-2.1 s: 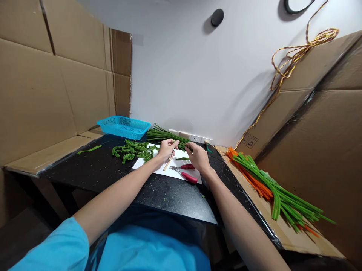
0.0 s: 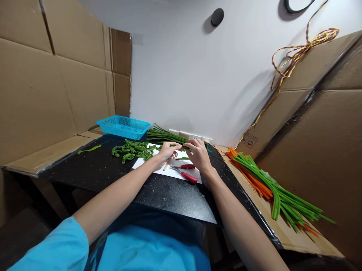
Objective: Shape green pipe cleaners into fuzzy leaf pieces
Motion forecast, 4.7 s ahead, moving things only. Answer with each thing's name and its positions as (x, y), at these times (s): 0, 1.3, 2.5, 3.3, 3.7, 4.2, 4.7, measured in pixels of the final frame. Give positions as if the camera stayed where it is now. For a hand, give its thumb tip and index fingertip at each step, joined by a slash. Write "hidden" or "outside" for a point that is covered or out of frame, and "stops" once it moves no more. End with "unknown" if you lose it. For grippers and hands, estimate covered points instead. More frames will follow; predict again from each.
right hand: (186, 148)/(181, 147) (186, 149)/(183, 149) (186, 148)/(183, 147) (187, 146)/(185, 143) (191, 142)/(192, 147) (184, 149)/(183, 151) (185, 152)/(184, 153)

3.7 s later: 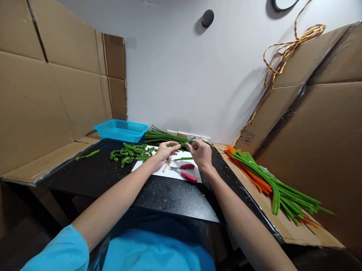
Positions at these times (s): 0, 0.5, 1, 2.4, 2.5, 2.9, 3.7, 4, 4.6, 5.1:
right hand: (188, 142)/(190, 147) (183, 149)/(182, 151) (184, 152)/(183, 153) (182, 152)/(182, 153) (182, 151)/(182, 154) (185, 150)/(181, 152) (184, 152)/(179, 153) (182, 149)/(179, 150) (181, 145)/(184, 153) (182, 147)/(180, 148)

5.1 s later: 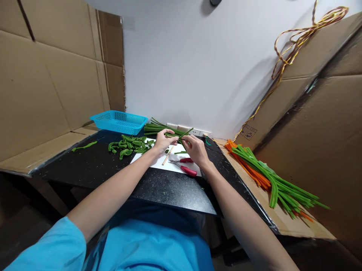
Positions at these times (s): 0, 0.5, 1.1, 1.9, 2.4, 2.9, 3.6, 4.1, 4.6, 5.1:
left hand: (179, 137)/(174, 133) (181, 140)/(175, 134) (182, 141)/(176, 131) (180, 135)/(176, 135) (182, 136)/(179, 135) (180, 138)/(177, 139) (178, 137)/(177, 139) (176, 137)/(175, 138) (180, 142)/(179, 142) (182, 145)/(180, 142)
right hand: (183, 141)/(181, 141) (184, 142)/(180, 142) (181, 140)/(183, 146) (182, 140)/(182, 141) (181, 139)/(185, 146) (184, 139)/(186, 144) (184, 144)/(186, 149) (186, 143)/(186, 149) (188, 142)/(188, 142) (189, 140)/(189, 143)

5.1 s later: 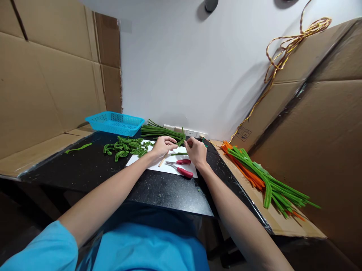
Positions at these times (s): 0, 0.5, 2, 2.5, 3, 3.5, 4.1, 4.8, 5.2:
left hand: (178, 147)/(176, 143) (180, 144)/(179, 145) (180, 143)/(179, 146) (180, 145)/(180, 146) (178, 143)/(179, 146) (178, 142)/(179, 144) (177, 141)/(177, 138) (177, 140)/(176, 135) (183, 145)/(180, 145)

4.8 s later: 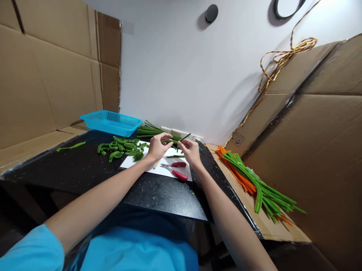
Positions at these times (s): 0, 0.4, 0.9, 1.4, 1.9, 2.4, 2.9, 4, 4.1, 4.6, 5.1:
left hand: (173, 142)/(173, 138) (179, 148)/(176, 148) (179, 145)/(174, 148) (179, 143)/(174, 146) (177, 141)/(171, 143) (175, 139)/(170, 140) (175, 140)/(172, 141) (178, 144)/(175, 145) (178, 145)/(176, 145) (177, 148)/(178, 148) (177, 145)/(175, 149)
right hand: (178, 141)/(178, 145) (176, 140)/(178, 146) (177, 142)/(179, 144) (180, 139)/(182, 142) (177, 142)/(179, 143) (173, 145)/(176, 147) (171, 147)/(174, 149) (171, 147)/(175, 146) (171, 147)/(174, 147) (176, 148)/(175, 150) (174, 147)/(177, 153)

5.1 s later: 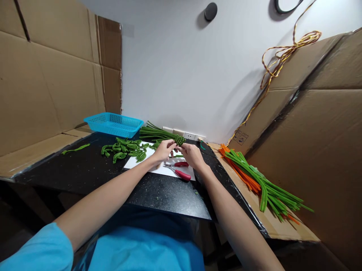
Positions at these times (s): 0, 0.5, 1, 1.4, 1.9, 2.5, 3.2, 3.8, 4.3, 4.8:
green pipe cleaner: (178, 147) (179, 143) (176, 146) (174, 148) (174, 147) (175, 148) (172, 142) (172, 142) stops
right hand: (176, 147)/(179, 153) (180, 140)/(181, 146) (178, 144)/(178, 146) (177, 146)/(175, 149) (174, 145)/(174, 148) (176, 145)/(176, 144) (177, 143)/(179, 146) (179, 144)/(178, 146) (178, 150)/(175, 150) (176, 145)/(177, 151)

